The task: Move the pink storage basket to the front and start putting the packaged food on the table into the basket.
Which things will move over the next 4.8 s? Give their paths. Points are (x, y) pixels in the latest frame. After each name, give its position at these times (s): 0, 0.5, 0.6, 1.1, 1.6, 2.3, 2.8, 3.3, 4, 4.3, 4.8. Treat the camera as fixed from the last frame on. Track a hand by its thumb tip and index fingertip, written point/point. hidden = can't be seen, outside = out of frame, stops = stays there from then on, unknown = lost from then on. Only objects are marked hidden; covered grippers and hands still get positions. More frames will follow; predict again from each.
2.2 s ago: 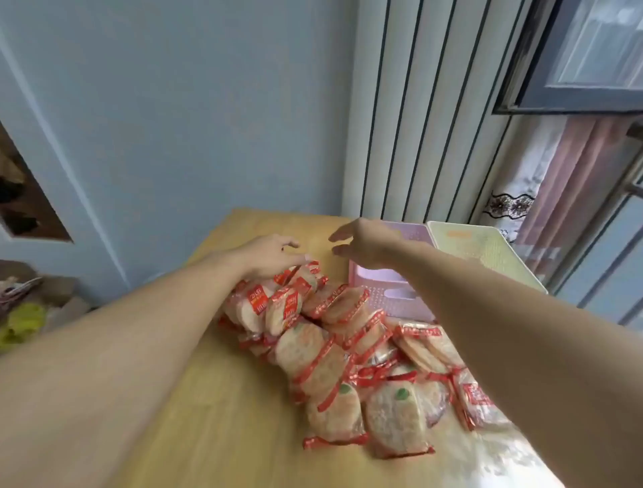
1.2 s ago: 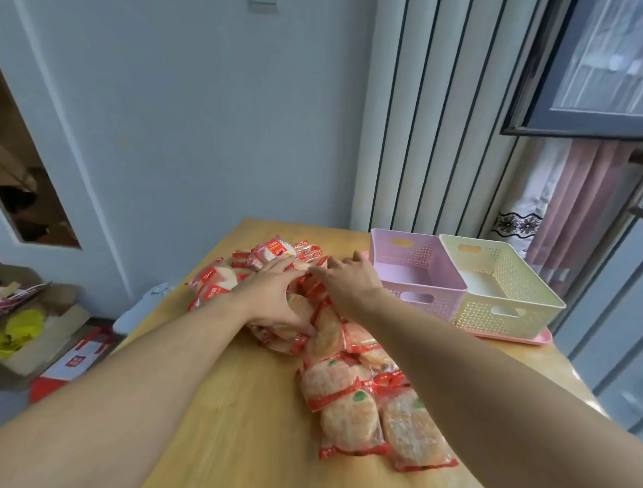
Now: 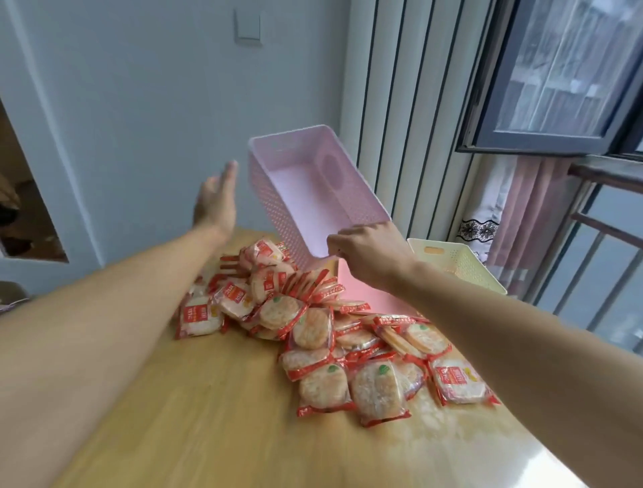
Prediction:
pink storage basket: (313, 196) (183, 348) (185, 392) (266, 442) (329, 414) stops
pair of rice cracker packets: (318, 377) (318, 377) (318, 377) (326, 355) (300, 320) (351, 422) (351, 422) (351, 422) hidden hidden hidden
bunch of rice cracker packets: (382, 380) (382, 380) (382, 380) (382, 380) (366, 355) (347, 324) (339, 325) (341, 311) (340, 405) (334, 403) (334, 403)
left hand: (233, 158)/(236, 181) (84, 349)/(107, 338) (89, 374)/(114, 363) (204, 381)/(198, 397) (268, 366)/(268, 380) (325, 328)/(311, 303) (307, 341)/(310, 306) (309, 319)/(317, 307) (287, 404)/(312, 356) (300, 317)/(306, 298) (274, 290)/(236, 261)
right hand: (352, 247)/(338, 251) (279, 315)/(273, 283) (294, 331)/(281, 303) (326, 361)/(306, 346) (322, 333)/(308, 312) (381, 340)/(357, 298) (360, 347)/(339, 296) (364, 299)/(341, 278) (356, 395)/(325, 342) (338, 288)/(341, 273) (288, 279)/(315, 272)

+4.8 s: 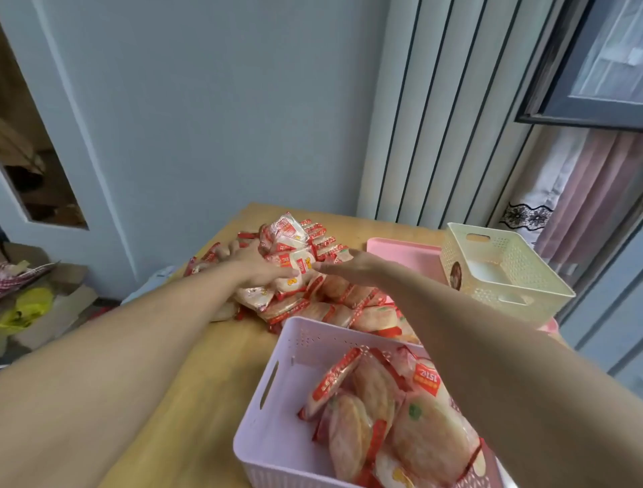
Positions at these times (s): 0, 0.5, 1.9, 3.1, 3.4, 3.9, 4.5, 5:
pink storage basket: (352, 418) (352, 418) (352, 418) (355, 413) (354, 412) (360, 409) (352, 388) (352, 388)
bunch of rice cracker packets: (321, 285) (318, 283) (361, 407) (349, 353) stops
red-edged rice cracker packet: hidden hidden hidden hidden hidden (303, 330) (306, 335) (323, 322)
left hand: (298, 275)/(255, 239) (317, 276)/(294, 262) (369, 446)/(377, 347) (320, 403)/(303, 300) (295, 305)/(282, 278) (286, 286)/(300, 282) (317, 306)/(302, 323) (326, 324)/(330, 318)
right hand: (315, 263)/(343, 256) (328, 286)/(340, 284) (466, 369)/(477, 374) (299, 290)/(293, 288) (302, 296)/(303, 292) (314, 313)/(315, 311) (326, 307)/(320, 310) (350, 306)/(343, 310)

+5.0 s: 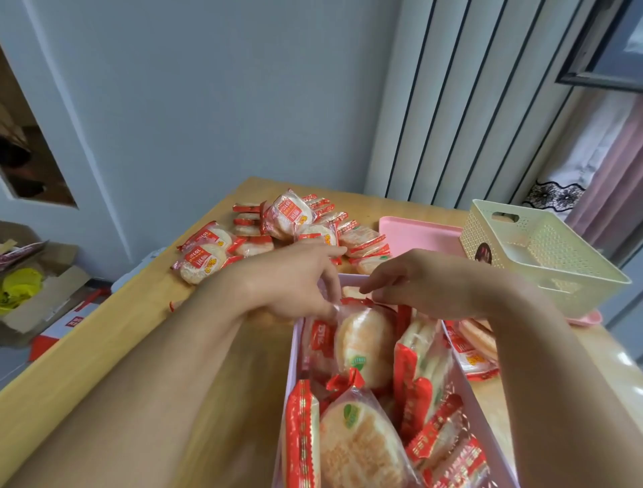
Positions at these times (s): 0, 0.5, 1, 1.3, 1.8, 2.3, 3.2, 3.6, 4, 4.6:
red-edged rice cracker packet: (337, 312) (347, 291) (340, 299) (341, 299) (314, 291) (325, 289) (333, 292) (329, 296) (325, 301) (319, 308)
red-edged rice cracker packet: hidden hidden hidden hidden (356, 279) (366, 230) (388, 236) (379, 260) (377, 279) (381, 294)
red-edged rice cracker packet: (365, 342) (365, 342) (365, 342) (365, 342) (365, 342) (365, 342) (365, 342) (341, 340) (342, 324) (369, 250)
left hand: (340, 314)/(344, 307) (341, 292)/(334, 289) (320, 295)/(315, 297) (297, 297)/(310, 285) (292, 280)/(311, 262) (360, 223)/(362, 236) (359, 263)/(333, 270) (360, 328)/(330, 318) (355, 317)/(340, 280) (368, 277)/(364, 231)
right hand: (370, 293)/(360, 298) (360, 286)/(363, 282) (403, 295)/(372, 286) (385, 299)/(367, 292) (373, 283)/(368, 267) (393, 247)/(389, 241) (396, 239)/(396, 181) (387, 259)/(398, 243) (381, 278)/(383, 280) (376, 230)/(366, 222)

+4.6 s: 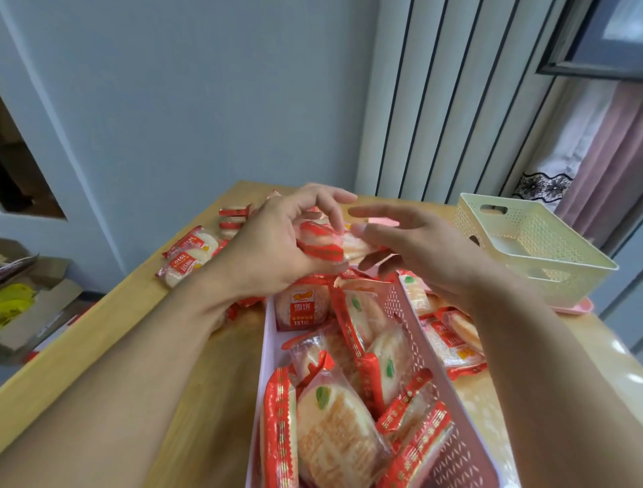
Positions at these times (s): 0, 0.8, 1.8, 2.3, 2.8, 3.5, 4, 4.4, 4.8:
red-edged rice cracker packet: (303, 304) (303, 304) (300, 317) (300, 311) stops
red-edged rice cracker packet: (334, 241) (326, 283) (366, 283) (354, 275) (328, 237) (329, 229) (365, 249) (372, 252) (374, 248)
red-edged rice cracker packet: (362, 318) (362, 318) (362, 318) (362, 318) (352, 336) (368, 315) stops
left hand: (350, 273)/(343, 226) (318, 279)/(331, 252) (315, 298)/(314, 293) (338, 250)/(330, 247) (304, 217)/(299, 222) (310, 214)/(305, 216) (337, 334)/(343, 256) (314, 285)/(317, 271) (367, 346)/(355, 298)
right hand: (356, 225)/(348, 218) (358, 322)/(346, 268) (374, 257)/(361, 236) (363, 259)/(385, 245) (331, 347)/(346, 330) (334, 288)/(339, 275) (374, 243)/(382, 224) (380, 245)/(390, 224) (378, 241)/(391, 221)

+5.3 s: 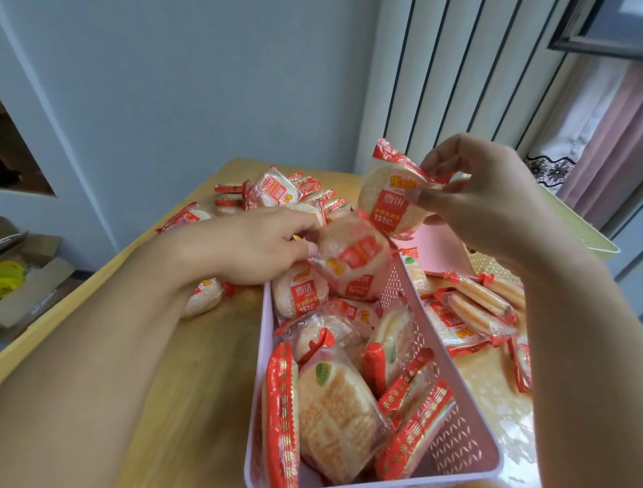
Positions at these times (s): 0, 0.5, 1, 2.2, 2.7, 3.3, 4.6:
red-edged rice cracker packet: (393, 196) (364, 257) (360, 282) stops
red-edged rice cracker packet: (350, 252) (310, 174) (356, 186) (307, 283) (312, 293) stops
left hand: (317, 244)/(315, 257) (264, 152)/(259, 183) (314, 170)/(315, 201) (322, 291)/(325, 244) (342, 275)/(360, 248) (343, 268)/(354, 252) (350, 263)/(350, 249)
right hand: (405, 194)/(420, 176) (374, 253)/(380, 233) (361, 225)/(382, 198) (351, 316)/(358, 323) (366, 312)/(358, 292) (368, 309)/(370, 312) (369, 306)/(368, 306)

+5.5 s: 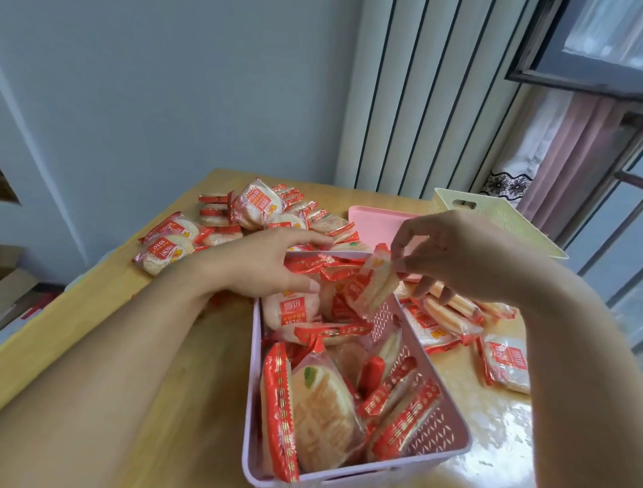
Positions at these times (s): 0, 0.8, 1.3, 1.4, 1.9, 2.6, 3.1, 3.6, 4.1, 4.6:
red-edged rice cracker packet: (371, 283) (352, 296) (351, 297) (344, 295) (350, 301) (349, 311) (349, 311) hidden hidden hidden
red-edged rice cracker packet: (321, 333) (321, 333) (321, 333) (321, 333) (321, 333) (342, 230) (333, 263) (299, 302) (306, 301) (311, 300)
left hand: (321, 286)/(338, 241) (313, 310)/(340, 234) (288, 290)/(320, 255) (287, 291)/(319, 271) (284, 295)/(313, 275) (327, 187)/(320, 223) (326, 267)/(325, 235) (309, 298)/(318, 267) (300, 307)/(314, 266) (285, 327)/(307, 278)
right hand: (398, 261)/(397, 267) (358, 287)/(347, 269) (350, 277)/(339, 270) (349, 285)/(344, 284) (350, 281)/(346, 271) (347, 249)/(347, 233) (344, 251)/(362, 227) (329, 329)/(333, 341) (336, 343)/(350, 355) (343, 290)/(353, 301)

